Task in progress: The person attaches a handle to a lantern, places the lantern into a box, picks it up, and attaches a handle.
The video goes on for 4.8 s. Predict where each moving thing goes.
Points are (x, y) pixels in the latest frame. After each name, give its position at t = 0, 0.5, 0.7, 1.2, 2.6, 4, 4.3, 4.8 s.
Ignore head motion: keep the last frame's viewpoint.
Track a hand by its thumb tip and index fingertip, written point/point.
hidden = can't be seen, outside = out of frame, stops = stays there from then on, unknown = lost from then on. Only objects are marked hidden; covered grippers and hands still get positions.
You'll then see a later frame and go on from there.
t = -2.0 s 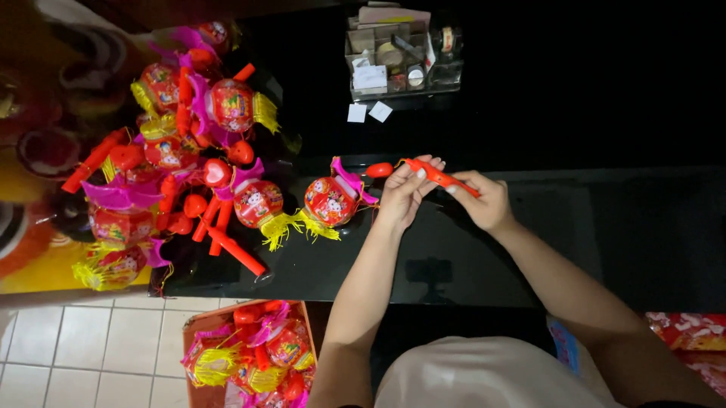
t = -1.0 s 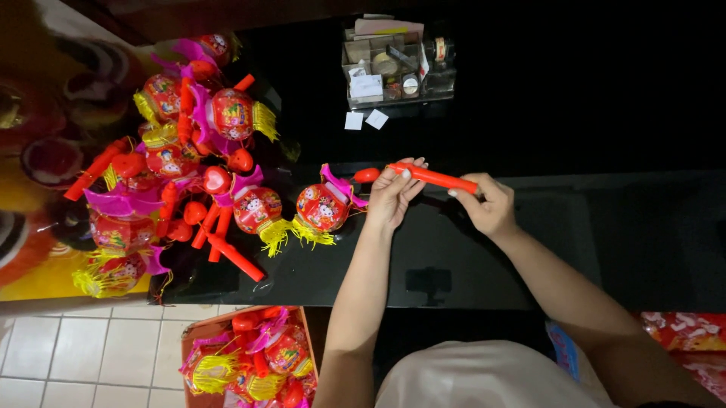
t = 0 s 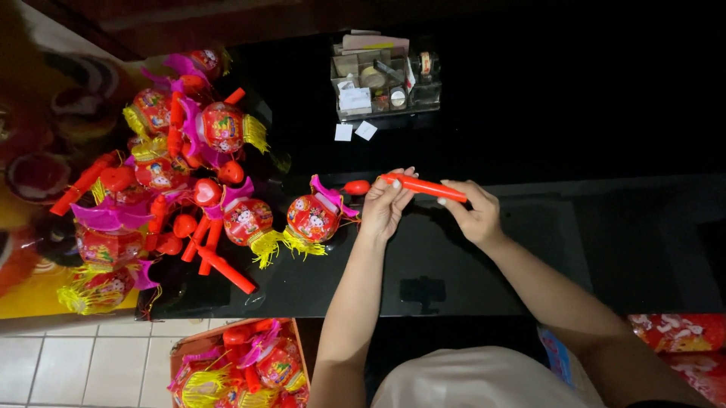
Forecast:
red plastic lantern handle tube: (431, 188) (429, 192) (421, 196) (399, 233) (418, 177) (438, 203) (430, 186) (419, 194)
left hand: (401, 181)/(402, 168) (396, 176)/(401, 169) (384, 174)/(393, 172) (376, 174)/(391, 173) (382, 171)/(390, 169) (389, 180)/(393, 171) (387, 179)/(391, 170) (391, 183)/(391, 170)
right hand: (441, 195)/(442, 182) (435, 199)/(442, 192) (433, 209)/(434, 206) (401, 250)/(399, 250) (413, 181)/(415, 166) (459, 171)/(459, 183) (436, 193)/(444, 183) (427, 204)/(423, 192)

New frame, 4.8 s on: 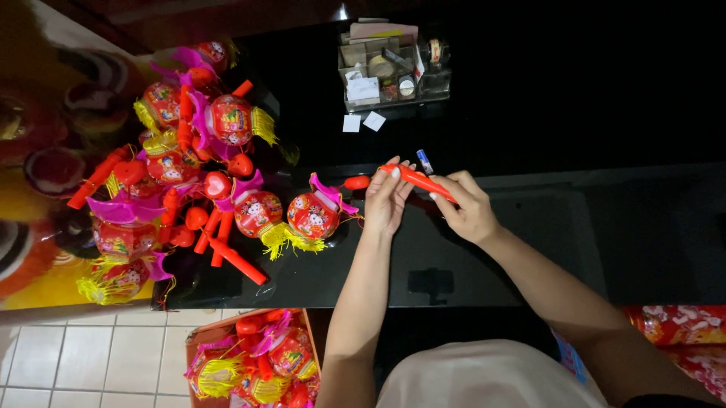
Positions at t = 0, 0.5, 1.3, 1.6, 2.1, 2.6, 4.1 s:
red toy lantern with pink top and yellow tassel: (313, 214) (313, 214) (313, 214) (313, 214) (313, 214) (344, 206) (269, 404)
red plastic lantern handle tube: (425, 182) (430, 189) (425, 187) (427, 184) (420, 187) (441, 190) (290, 366)
left hand: (398, 172)/(397, 158) (405, 180)/(401, 160) (406, 176)/(400, 159) (402, 176)/(396, 159) (404, 181)/(399, 160) (413, 223)/(409, 198) (284, 407)/(246, 404)
right hand: (434, 193)/(430, 181) (442, 182)/(440, 199) (440, 185)/(432, 194) (433, 196)/(431, 183) (433, 183)/(426, 199) (436, 202)/(432, 191) (301, 382)/(309, 374)

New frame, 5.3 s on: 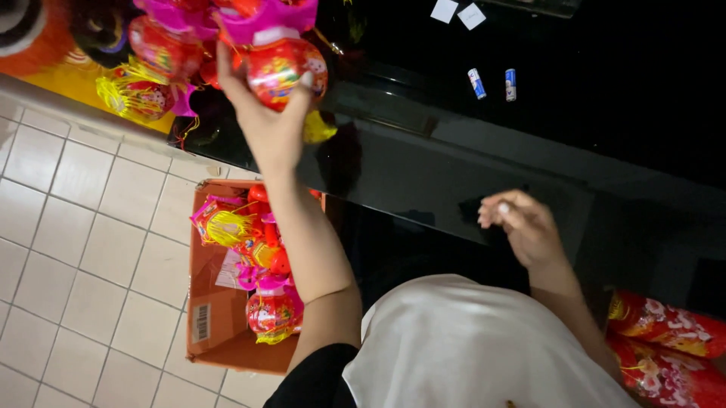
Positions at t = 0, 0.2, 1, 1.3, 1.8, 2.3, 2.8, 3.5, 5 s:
red toy lantern with pink top and yellow tassel: (284, 70) (285, 106) (510, 193) (545, 221) (530, 133) (488, 148) (501, 139) (467, 146) (459, 143)
red plastic lantern handle tube: hidden hidden (457, 128) (433, 117) (410, 107) (427, 132) (433, 135) (430, 134) (540, 136)
left hand: (305, 78)/(221, 44) (285, 144)/(226, 62) (481, 267)/(460, 151) (482, 219)/(434, 112) (415, 122)/(424, 117) (444, 145)/(429, 139) (454, 155)/(437, 144) (471, 168)/(443, 139) (429, 142)/(423, 118)
right hand: (501, 206)/(488, 204) (488, 205)/(486, 181) (474, 255)/(541, 156) (523, 261)/(582, 153) (523, 170)/(554, 112) (469, 184)/(516, 127) (479, 172)/(529, 123) (453, 186)/(480, 144) (515, 162)/(509, 146)

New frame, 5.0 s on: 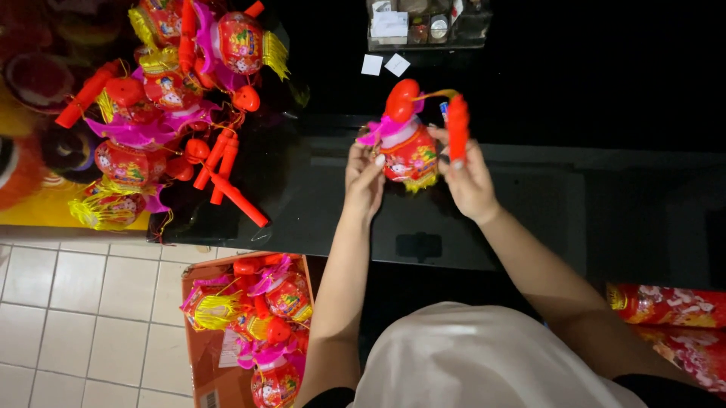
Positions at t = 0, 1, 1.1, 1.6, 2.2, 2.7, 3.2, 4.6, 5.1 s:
red toy lantern with pink top and yellow tassel: (407, 153) (406, 148) (408, 149) (391, 144) (404, 178) (395, 170) (398, 158) (338, 176) (338, 176)
red plastic lantern handle tube: (457, 130) (467, 146) (463, 151) (471, 135) (479, 134) (473, 133) (441, 158) stops
left hand: (382, 158)/(373, 139) (422, 175)/(384, 136) (428, 176)/(391, 136) (415, 165)/(376, 133) (377, 182)/(394, 149) (369, 170)/(380, 142) (384, 179)/(377, 145) (426, 141)/(424, 143) (426, 137)/(433, 120)
right hand: (455, 157)/(447, 146) (429, 171)/(439, 145) (427, 173)/(435, 173) (444, 159)/(442, 163) (443, 162)/(452, 139) (451, 149)/(446, 139) (411, 196)/(412, 150) (444, 150)/(439, 153) (445, 152)/(436, 151)

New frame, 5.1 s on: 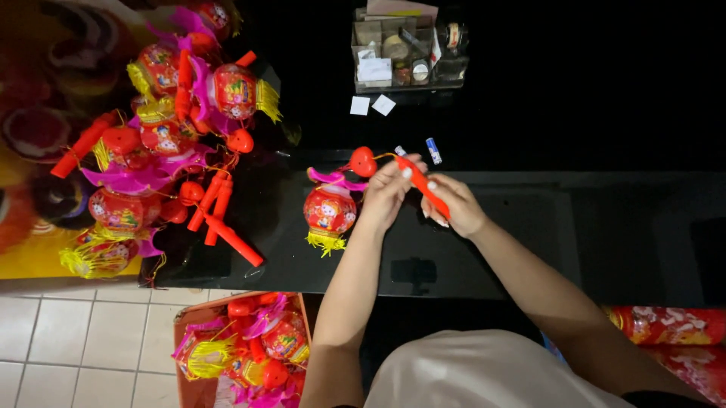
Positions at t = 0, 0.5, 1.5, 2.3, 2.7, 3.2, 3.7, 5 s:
red plastic lantern handle tube: (424, 188) (422, 180) (421, 170) (416, 176) (417, 173) (420, 173) (423, 172) (377, 183)
blue and white AA battery: (400, 151) (400, 151) (400, 151) (400, 151) (400, 151) (400, 151) (400, 151) (398, 169)
left hand: (411, 171)/(416, 155) (396, 164)/(398, 150) (389, 163)/(390, 150) (393, 166)/(394, 154) (391, 165)/(391, 154) (384, 161)/(385, 158) (376, 157)/(378, 160) (369, 163)/(372, 171)
right hand: (430, 184)/(421, 183) (425, 187)/(423, 185) (431, 183)/(441, 169) (442, 176)/(433, 179) (448, 170)/(436, 166) (432, 184)/(438, 165) (436, 181)/(437, 167) (396, 172)/(392, 158)

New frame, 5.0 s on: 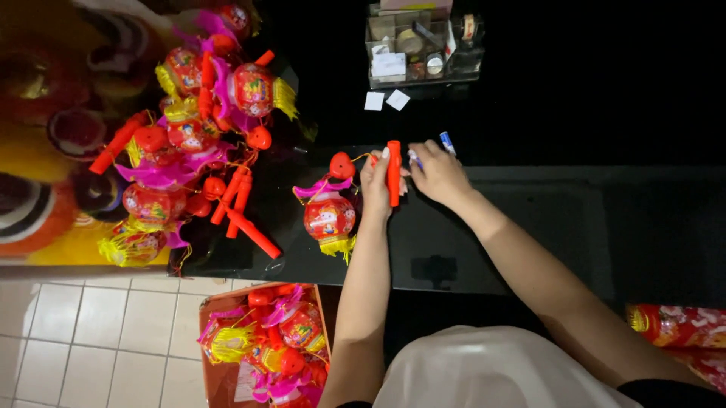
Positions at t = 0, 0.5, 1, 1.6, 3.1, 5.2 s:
red plastic lantern handle tube: (394, 173) (406, 180) (407, 178) (410, 180) (410, 179) (415, 184)
blue and white AA battery: (447, 143) hidden hidden hidden hidden (429, 158)
blue and white AA battery: (415, 159) (425, 140) (429, 142) (434, 138) hidden hidden
left hand: (385, 153)/(389, 161) (408, 163)/(399, 170) (412, 164)/(399, 169) (414, 167)/(400, 171) (417, 167)/(401, 171) (426, 174)/(406, 175)
right hand: (413, 162)/(409, 149) (428, 144)/(436, 117) (437, 133)/(441, 130) (448, 123)/(452, 124) (419, 150)/(409, 134) unknown

